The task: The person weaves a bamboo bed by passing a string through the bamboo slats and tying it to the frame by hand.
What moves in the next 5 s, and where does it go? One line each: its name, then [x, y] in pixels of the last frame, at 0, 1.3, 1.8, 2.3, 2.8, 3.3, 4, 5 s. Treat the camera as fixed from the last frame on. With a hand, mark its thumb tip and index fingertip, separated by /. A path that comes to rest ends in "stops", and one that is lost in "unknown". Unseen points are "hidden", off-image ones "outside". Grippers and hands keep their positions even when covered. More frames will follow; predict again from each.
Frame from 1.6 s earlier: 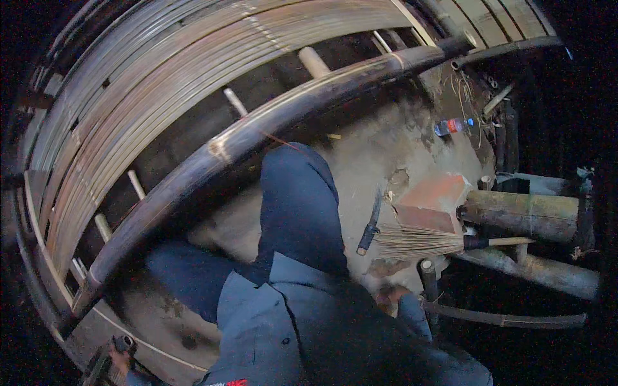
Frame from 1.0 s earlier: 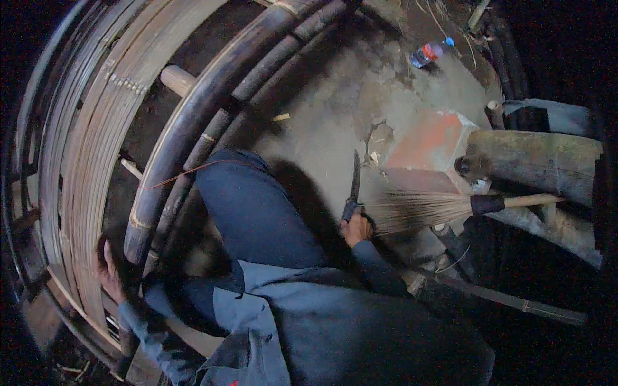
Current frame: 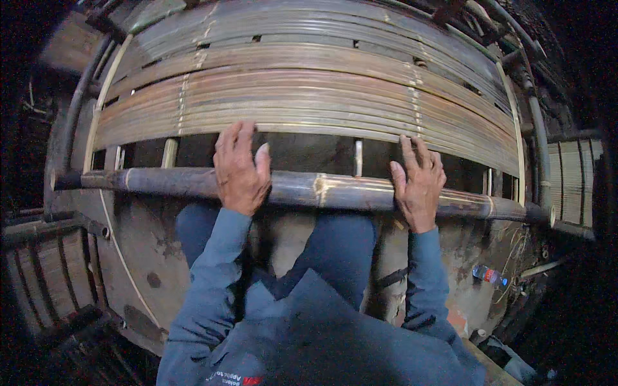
long thin bamboo slat: [295, 130] [226, 165] [229, 169] [232, 173] [231, 174] [304, 184] [283, 167] [276, 165]
thin orange string: hidden hidden hidden hidden hidden hidden [419, 229] [366, 189]
left hand: [262, 147]/[253, 123] [112, 162]/[111, 152] [99, 160]/[102, 163] [97, 160]/[101, 162] [107, 159]/[106, 162] [92, 155]/[93, 149] [204, 169]/[206, 156] [346, 161]/[346, 152]
right hand: [399, 162]/[408, 138] [416, 172]/[422, 177] [424, 172]/[427, 177] [441, 180]/[446, 178] [408, 181]/[414, 180] [355, 226]/[370, 216] [515, 287]/[502, 287] [369, 160]/[368, 156]

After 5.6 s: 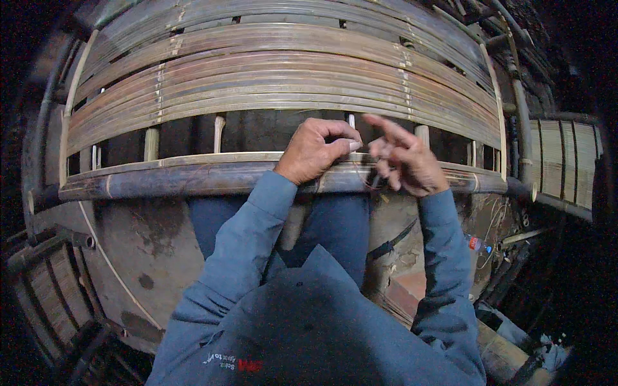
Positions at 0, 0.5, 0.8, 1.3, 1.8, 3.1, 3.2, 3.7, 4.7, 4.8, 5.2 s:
thin orange string: [361, 166] [425, 167] [424, 167] [444, 190] [519, 248] [415, 218] [419, 222] [468, 236] [345, 235] [339, 250] [329, 248]
left hand: [353, 144]/[355, 142] [360, 143]/[359, 140] [353, 135]/[354, 133] [349, 137]/[352, 125] [418, 248]/[424, 216] [539, 286]/[506, 317] [549, 316]/[513, 346] [482, 113]/[465, 128] [338, 184]/[333, 204] [326, 212]/[321, 228] [318, 219]/[316, 232]
right hand: [387, 146]/[371, 127] [503, 207]/[510, 209] [521, 222]/[516, 237] unknown

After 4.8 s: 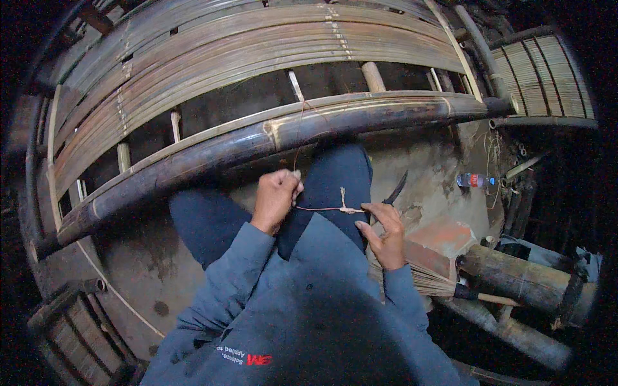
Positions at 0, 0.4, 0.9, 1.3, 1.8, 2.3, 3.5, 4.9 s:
thin orange string: [323, 208] [316, 211] [331, 212] [318, 219] [321, 218] [324, 230] [321, 216] [319, 212]
left hand: [298, 172]/[299, 191] [296, 185]/[298, 200] [282, 188]/[281, 199] [273, 186]/[276, 192] [278, 185]/[280, 192] [272, 183]/[274, 192] [277, 182]/[277, 192] [279, 178]/[280, 186]
right hand: [368, 218]/[368, 208] [352, 203]/[337, 194] [401, 204]/[399, 193] [438, 214]/[440, 197] [362, 212]/[365, 206] [378, 252]/[384, 257] [355, 230]/[357, 219] [468, 208]/[470, 199]

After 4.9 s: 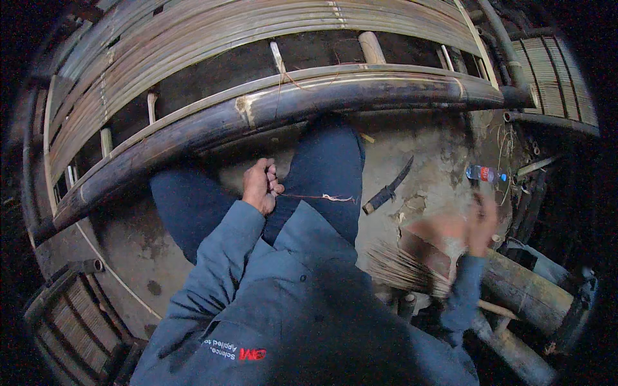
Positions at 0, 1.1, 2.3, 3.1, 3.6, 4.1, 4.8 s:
thin orange string: [309, 197] [326, 198] [231, 149] [258, 156] [273, 157] [281, 169] [237, 213]
left hand: [268, 159]/[268, 168] [285, 166]/[286, 172] [96, 95]/[102, 96] [104, 85]/[106, 91] [107, 81]/[111, 89] [84, 91]/[84, 100] [98, 55]/[96, 60]
right hand: [476, 205]/[479, 194] [388, 199]/[391, 195] [392, 204]/[403, 189] [378, 203]/[376, 203] [417, 214]/[413, 215] [461, 229]/[460, 233] [378, 320]/[378, 322]

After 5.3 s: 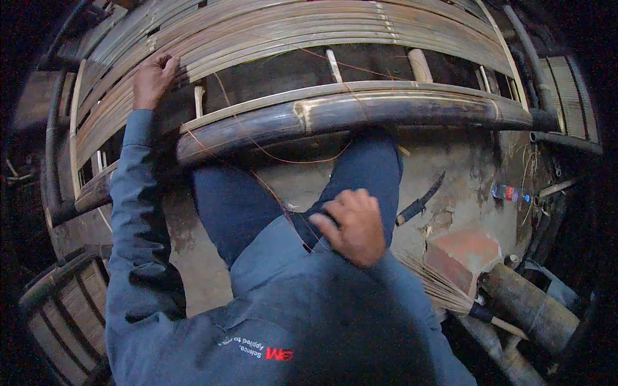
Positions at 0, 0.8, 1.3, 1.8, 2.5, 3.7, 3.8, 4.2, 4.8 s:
thin orange string: [263, 185] [408, 234] [412, 235] [403, 212] [363, 191] [355, 195] [367, 196] [549, 194] [438, 84]
left hand: [176, 58]/[170, 60] [393, 235]/[388, 230] [383, 233]/[384, 229] [388, 213]/[384, 221] [338, 200]/[337, 197] [248, 29]/[273, 56] outside/[256, 21] outside [97, 4]/outside
right hand: [327, 217]/[330, 210] [440, 245]/[433, 247] [471, 239]/[458, 246] [519, 233]/[513, 235] [391, 206]/[393, 186] [394, 264]/[397, 261] [411, 269]/[415, 267] [546, 299]/[545, 283] [554, 207]/[551, 210]

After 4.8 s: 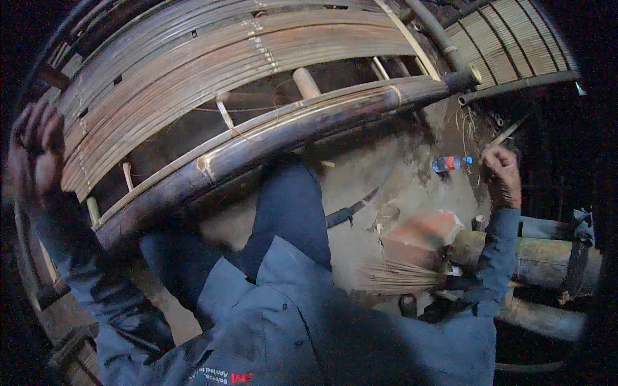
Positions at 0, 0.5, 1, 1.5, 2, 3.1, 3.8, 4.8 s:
thin orange string: [261, 111] [232, 111] [225, 164] [253, 199] [270, 208] [276, 209] [284, 231] [244, 215]
right hand: [485, 156]/[484, 160] [440, 190]/[443, 192] [261, 181]/[244, 168] [388, 198]/[384, 199] [337, 209]/[334, 203] [342, 197]/[347, 196] [367, 197]/[371, 197] [356, 230]/[350, 230]

